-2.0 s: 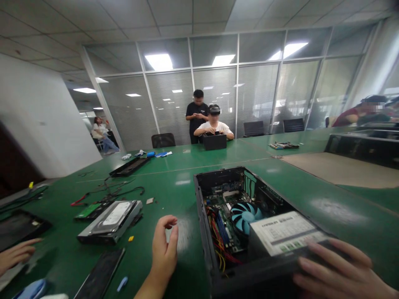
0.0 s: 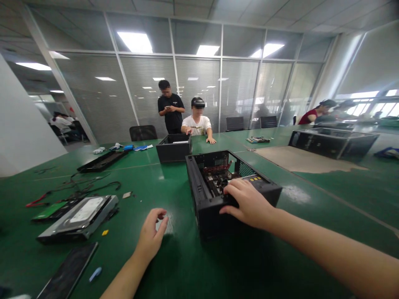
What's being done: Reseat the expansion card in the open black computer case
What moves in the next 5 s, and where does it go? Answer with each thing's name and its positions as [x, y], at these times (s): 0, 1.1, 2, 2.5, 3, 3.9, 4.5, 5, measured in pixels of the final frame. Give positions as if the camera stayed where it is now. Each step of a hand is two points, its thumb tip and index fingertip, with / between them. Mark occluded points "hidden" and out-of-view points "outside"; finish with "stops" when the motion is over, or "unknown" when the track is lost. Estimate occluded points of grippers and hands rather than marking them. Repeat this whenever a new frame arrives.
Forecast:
black computer case with turquoise fan: [174, 148] [174, 148] [174, 148] [174, 148] [174, 148] [174, 148] [174, 148] [215, 162]
black computer case with dark fan: [229, 189] [235, 232] [235, 232] [235, 232] [235, 232] [163, 162] [190, 140] [190, 140]
red expansion card: [216, 169] [209, 186] [205, 181] [208, 184] [210, 187] hidden hidden hidden
left hand: [166, 218]/[167, 213] [165, 232]/[171, 213] [164, 228]/[171, 211] [164, 228]/[172, 213] [160, 223]/[165, 211] [142, 223]/[144, 212] [163, 218]/[164, 211] [160, 218]/[162, 211]
right hand: [220, 211]/[224, 197] [219, 184]/[215, 184] [215, 180]/[211, 177] unknown

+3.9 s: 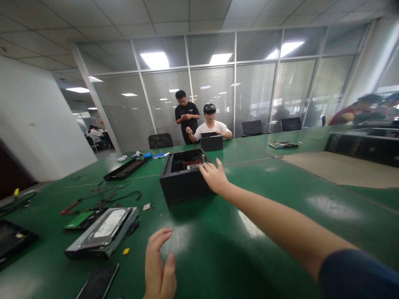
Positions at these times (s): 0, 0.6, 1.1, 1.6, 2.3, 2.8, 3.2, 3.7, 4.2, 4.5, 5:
black computer case with turquoise fan: [211, 142] [211, 142] [250, 175] [278, 239] [290, 274] stops
black computer case with dark fan: [186, 174] [214, 147] stops
blue expansion card: hidden hidden hidden [240, 192] [231, 202] [232, 200] [234, 200] [235, 207] [231, 194] [232, 199] [233, 201]
left hand: [169, 252]/[171, 238] [190, 244]/[191, 235] [187, 244]/[189, 235] [190, 245]/[191, 235] [189, 244]/[190, 234] [202, 250]/[203, 249] [205, 265]/[205, 236] [204, 262]/[202, 232] [205, 262]/[204, 231] [205, 262]/[204, 230] [204, 258]/[203, 229]
right hand: [204, 184]/[196, 170] [228, 192]/[227, 183] [241, 184]/[244, 177] outside/[271, 282] [244, 205]/[239, 198] [241, 199]/[238, 198] [239, 195]/[237, 195] [242, 197]/[236, 199] [243, 189]/[238, 189] [242, 194]/[239, 195] [240, 197]/[237, 196]

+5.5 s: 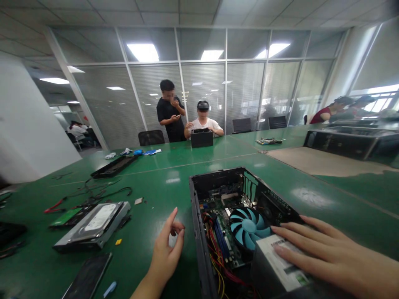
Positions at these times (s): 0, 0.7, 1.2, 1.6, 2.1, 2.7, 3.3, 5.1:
black computer case with turquoise fan: [252, 237] [202, 137] stops
black computer case with dark fan: [201, 138] [201, 138] [262, 164] [261, 168] [256, 229] [249, 238] stops
red expansion card: hidden hidden hidden [250, 154] [250, 154] [217, 194] hidden [219, 193]
left hand: [182, 231]/[177, 210] [163, 228]/[158, 217] [176, 232]/[177, 220] [179, 229]/[179, 219] [180, 229]/[180, 217] [176, 229]/[178, 215] [185, 234]/[183, 217] [176, 228]/[176, 215]
right hand: [336, 298]/[281, 254] [179, 192]/[172, 175] [240, 165]/[247, 155] [247, 170]/[256, 167] [237, 296]/[239, 267] [227, 196]/[221, 186] unknown

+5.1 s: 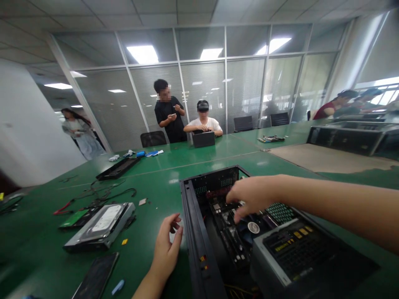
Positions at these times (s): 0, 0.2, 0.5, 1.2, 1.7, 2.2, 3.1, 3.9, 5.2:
black computer case with turquoise fan: [203, 139] [203, 139] [203, 139] [203, 139] [203, 139] [203, 139] [233, 183] [275, 239] [275, 239]
black computer case with dark fan: [252, 237] [244, 233] [227, 218] [202, 136] stops
left hand: [179, 228]/[179, 215] [178, 227]/[177, 216] [152, 223]/[149, 215] [168, 227]/[167, 218] [180, 227]/[178, 218] [177, 225]/[174, 217] [177, 225]/[175, 219] [181, 226]/[179, 219] [187, 228]/[187, 221]
right hand: [250, 239]/[237, 218] [290, 276]/[258, 234] [279, 261]/[237, 216] [183, 204]/[180, 189] [251, 219]/[245, 205] [256, 212]/[253, 197] [238, 200]/[234, 178] [245, 195]/[239, 183] [237, 184]/[232, 185]

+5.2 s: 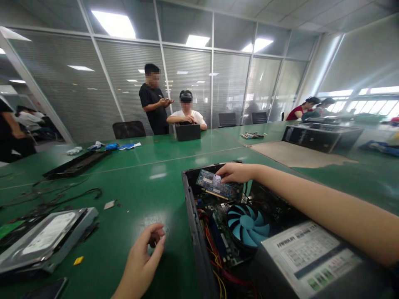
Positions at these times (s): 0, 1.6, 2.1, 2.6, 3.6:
black computer case with turquoise fan: [259, 237] [249, 225] [204, 202] [155, 153] [155, 153]
black computer case with dark fan: [187, 131] [187, 131] [187, 131] [187, 131] [220, 153]
blue expansion card: [216, 184] [224, 190] [224, 190] hidden hidden
right hand: [222, 182]/[217, 184] [310, 269]/[275, 245] [236, 228]/[204, 190] [174, 181]/[170, 164] [211, 156]/[216, 150]

